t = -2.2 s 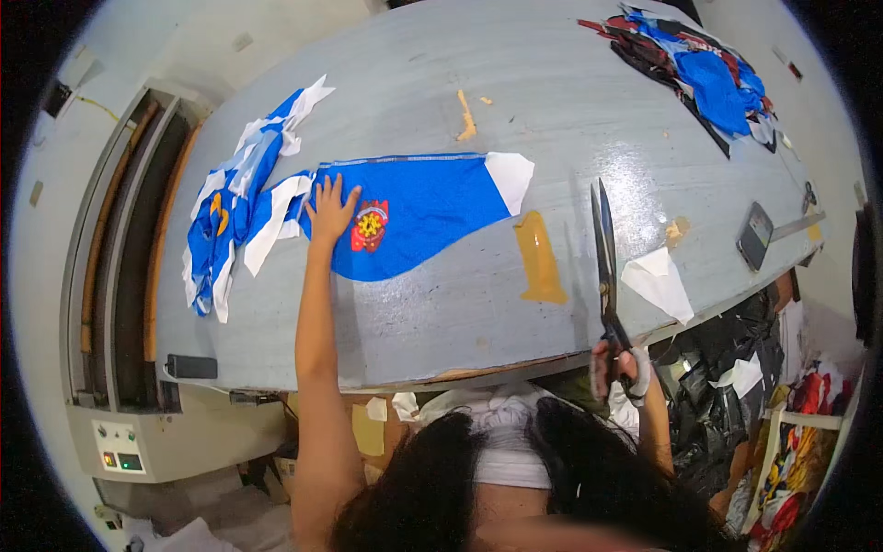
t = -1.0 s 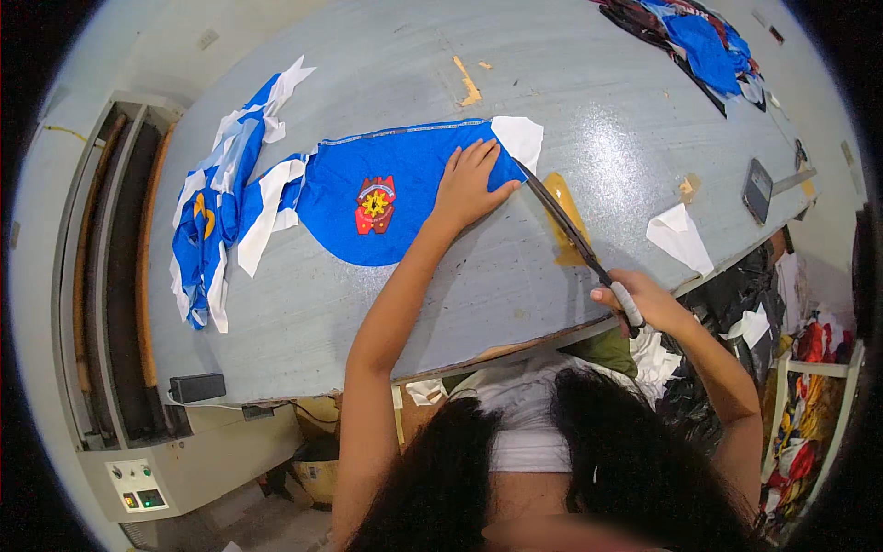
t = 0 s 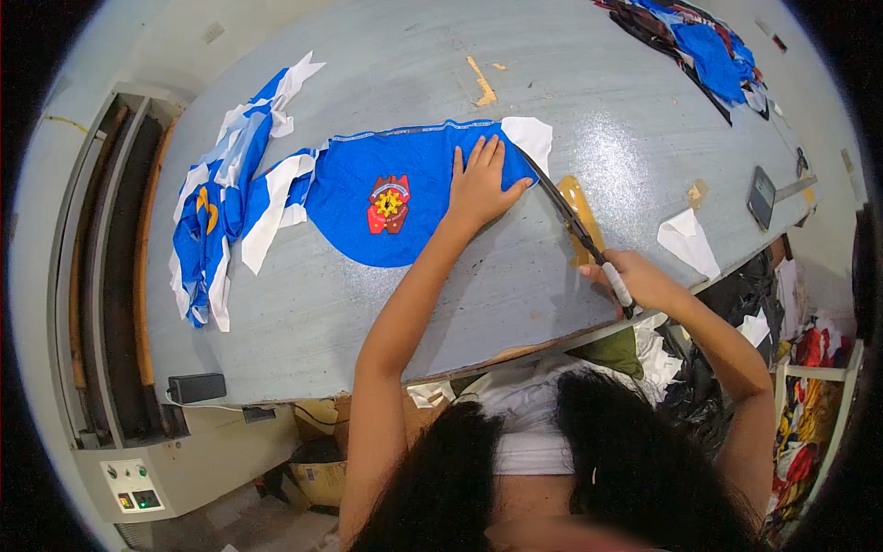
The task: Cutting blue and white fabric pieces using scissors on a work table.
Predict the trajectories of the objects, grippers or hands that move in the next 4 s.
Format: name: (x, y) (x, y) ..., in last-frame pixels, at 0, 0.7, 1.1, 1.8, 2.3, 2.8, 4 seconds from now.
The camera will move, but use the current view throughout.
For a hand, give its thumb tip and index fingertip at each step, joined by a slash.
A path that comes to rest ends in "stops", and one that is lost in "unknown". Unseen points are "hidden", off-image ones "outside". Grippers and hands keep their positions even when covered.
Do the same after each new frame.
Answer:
large black tailor's scissors: (585, 239) (568, 215) (563, 212) (543, 185) (540, 183) (640, 286) (722, 272)
blue fabric panel with red emblem: (415, 189) hidden hidden (416, 190) (419, 203) (430, 209) (598, 174)
small white fabric offcut: (531, 138) (531, 138) (531, 138) (531, 138) (531, 138) (700, 275) hidden
right hand: (583, 267)/(601, 284) (558, 242)/(589, 261) (558, 236)/(590, 267) (529, 197)/(567, 231) (527, 203)/(560, 224) (620, 284)/(605, 294) (711, 293)/(700, 307)

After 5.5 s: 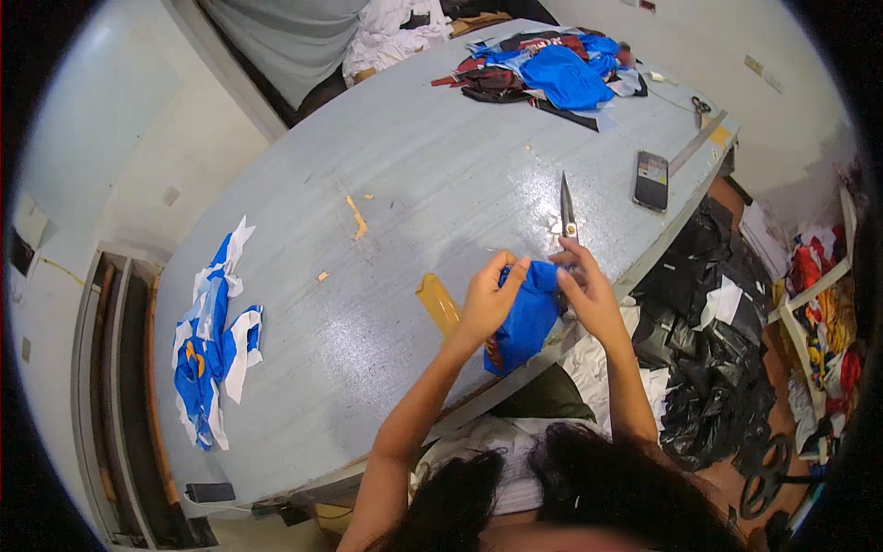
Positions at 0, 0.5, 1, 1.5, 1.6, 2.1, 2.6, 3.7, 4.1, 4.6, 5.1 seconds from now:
blue fabric panel with red emblem: (526, 315) (525, 208) (551, 87) stops
blue emblem panel with white border: (243, 348) (243, 348) (243, 348) (245, 339) (266, 326) (353, 281) (400, 261) (389, 315) (427, 269) (469, 215) (433, 262)
left hand: (525, 263)/(520, 275) (444, 280)/(446, 273) (371, 285)/(361, 269) (267, 338)/(262, 337) (292, 320)/(291, 317) (333, 301)/(332, 295) (401, 253)/(386, 224) (274, 312)/(276, 310) (305, 304)/(304, 299) (439, 227)/(441, 207) (419, 281)/(398, 257)
right hand: (557, 276)/(563, 246) (515, 207)/(511, 187) (386, 236)/(390, 222) (373, 261)/(371, 237) (370, 266)/(364, 240) (398, 235)/(393, 236) (360, 167)/(350, 162) (448, 127)/(443, 125) (390, 155)/(384, 134) (556, 236)/(559, 228) (560, 286)/(561, 267)

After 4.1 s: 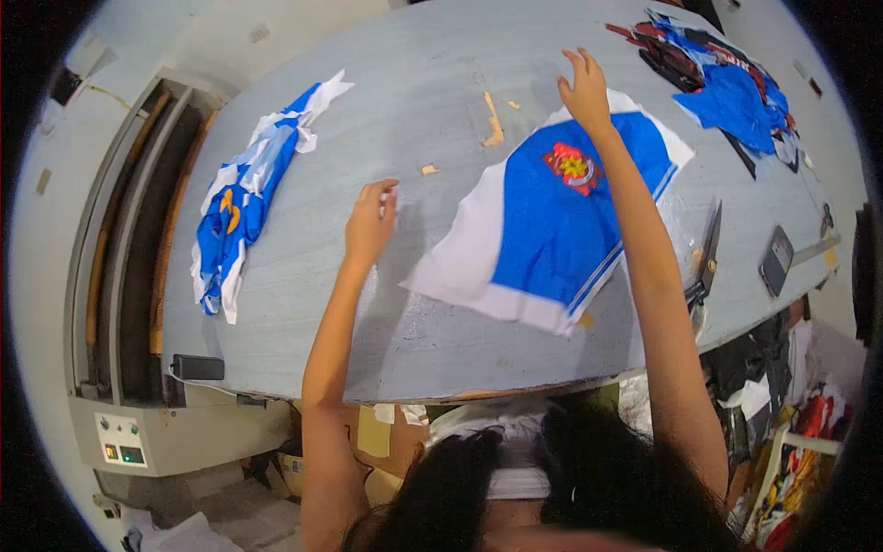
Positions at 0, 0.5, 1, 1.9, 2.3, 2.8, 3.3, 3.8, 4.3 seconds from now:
large black tailor's scissors: (706, 265) (706, 265) (703, 281) (696, 353) (673, 366) (600, 379) (587, 367) (587, 347) (585, 344)
blue emblem panel with white border: (555, 218) (620, 185) (560, 212) (450, 221) stops
left hand: (396, 195)/(395, 187) (587, 181)/(596, 161) (540, 227)/(526, 187) (507, 224)/(511, 205) (537, 265)/(534, 249) (541, 283)/(548, 239) (542, 288)/(534, 231) (543, 287)/(524, 223) (543, 287)/(523, 223)
right hand: (560, 75)/(566, 51) (699, 266)/(703, 258) (675, 313)/(686, 297) (693, 392)/(699, 382) (688, 400)/(684, 404) (606, 436)/(610, 426) (574, 421)/(596, 422) (570, 398)/(592, 398) (564, 388)/(598, 397)

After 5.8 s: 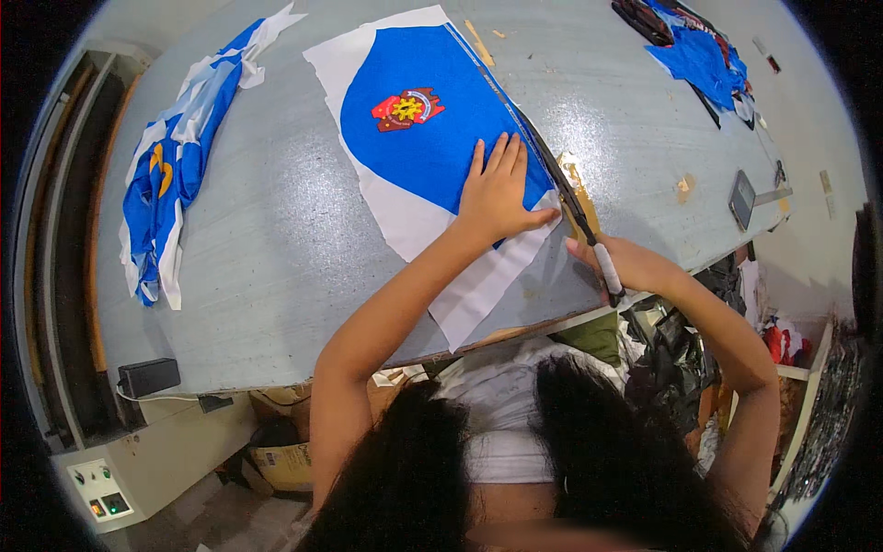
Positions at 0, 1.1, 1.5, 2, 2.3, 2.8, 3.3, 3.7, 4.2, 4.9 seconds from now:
large black tailor's scissors: (577, 215) (545, 158) (536, 148) (594, 184) (649, 244) (680, 241) (690, 235) (633, 248) (621, 287) (612, 268)
blue emblem panel with white border: (435, 152) (432, 143) (429, 141) (475, 135) (469, 180) (475, 182) (442, 156) (412, 128) (441, 163) (429, 166)
left hand: (553, 214)/(520, 144) (551, 215)/(518, 147) (549, 217)/(518, 148) (540, 257)/(540, 175) (489, 335)/(488, 273) (643, 297)/(654, 279) (392, 151)/(374, 120) (458, 109)/(441, 82) (526, 195)/(519, 151) (537, 210)/(528, 157)
right hand: (570, 245)/(584, 259) (547, 197)/(566, 232) (533, 184)/(554, 202) (610, 190)/(594, 229) (655, 251)/(626, 282) (692, 286)/(663, 296) (685, 277)/(674, 283) (658, 298)/(636, 305) (641, 340)/(636, 335) (625, 322)/(629, 321)

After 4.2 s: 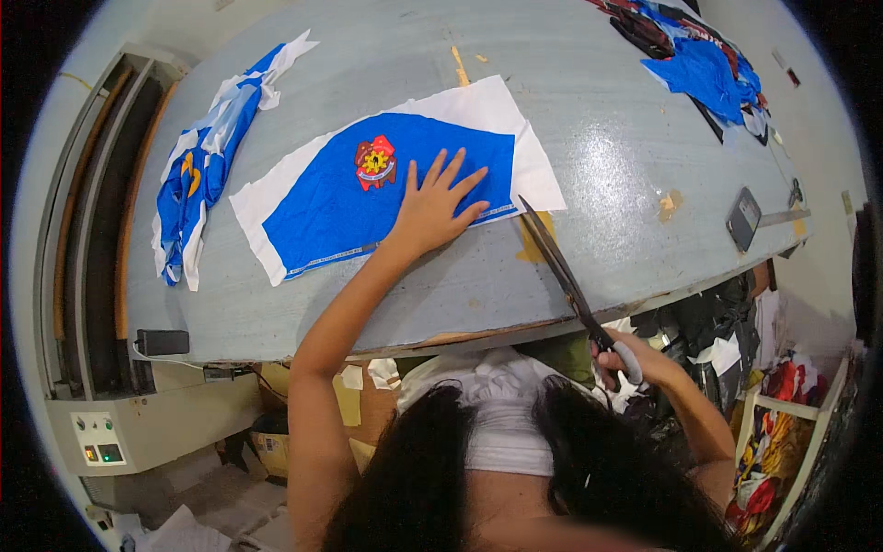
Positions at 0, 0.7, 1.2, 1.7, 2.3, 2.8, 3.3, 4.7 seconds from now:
large black tailor's scissors: (579, 304) (571, 285) (573, 290) (548, 269) (548, 269) (544, 271) (546, 270) (526, 220)
blue emblem panel with white border: (397, 182) (391, 184) (389, 184) (390, 179) (384, 189) (384, 201) hidden (385, 209)
left hand: (486, 211)/(484, 170) (499, 225)/(494, 175) (497, 219)/(492, 171) (495, 219)/(491, 160) (501, 225)/(487, 159) (506, 228)/(478, 164) unknown
right hand: (594, 360)/(597, 355) (576, 338)/(591, 340) (576, 340)/(595, 344) (538, 322)/(573, 329) (538, 312)/(568, 337) (531, 314)/(553, 337) (534, 310)/(559, 342) (514, 255)/(544, 291)

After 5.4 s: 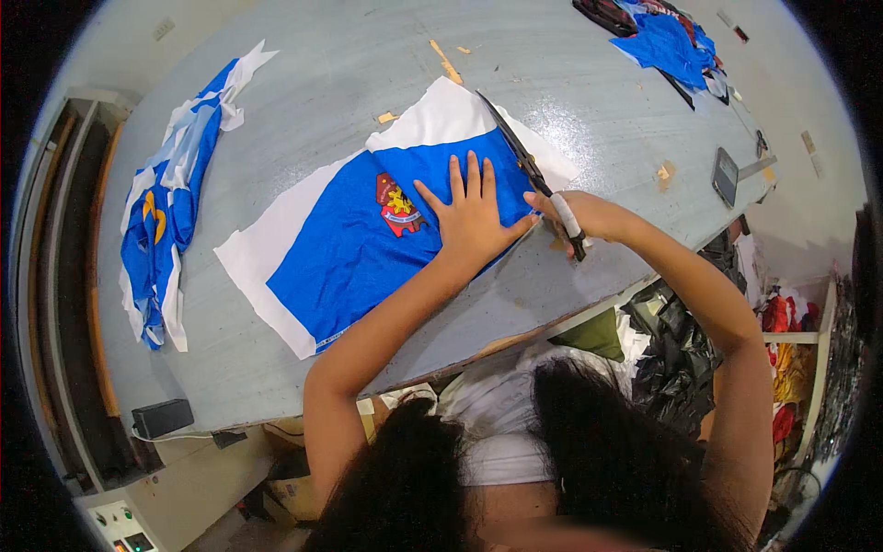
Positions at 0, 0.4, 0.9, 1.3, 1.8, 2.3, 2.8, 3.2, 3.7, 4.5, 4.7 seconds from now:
large black tailor's scissors: (531, 171) (630, 237) (682, 234) (661, 229) (603, 279) (575, 296) (574, 286) (569, 283) (566, 283) (537, 273) (533, 269)
blue emblem panel with white border: (400, 221) (393, 207) (396, 207) (378, 164) (381, 163) (381, 194) stops
long white fabric offcut: (544, 155) (624, 188) (667, 224) stops
left hand: (532, 220)/(484, 162) (527, 222)/(503, 164) (347, 229)/(304, 230) (408, 122)/(396, 100) (476, 160)/(459, 126) (486, 241)/(471, 191) unknown
right hand: (528, 195)/(559, 237) (624, 235)/(605, 252) (667, 259)/(651, 275) (648, 265)/(638, 277) (634, 322)/(632, 329) (612, 345)/(615, 339) (610, 329)/(616, 335) (602, 326)/(610, 326) (595, 334)/(597, 328) (549, 320)/(574, 326) (545, 317)/(572, 328)

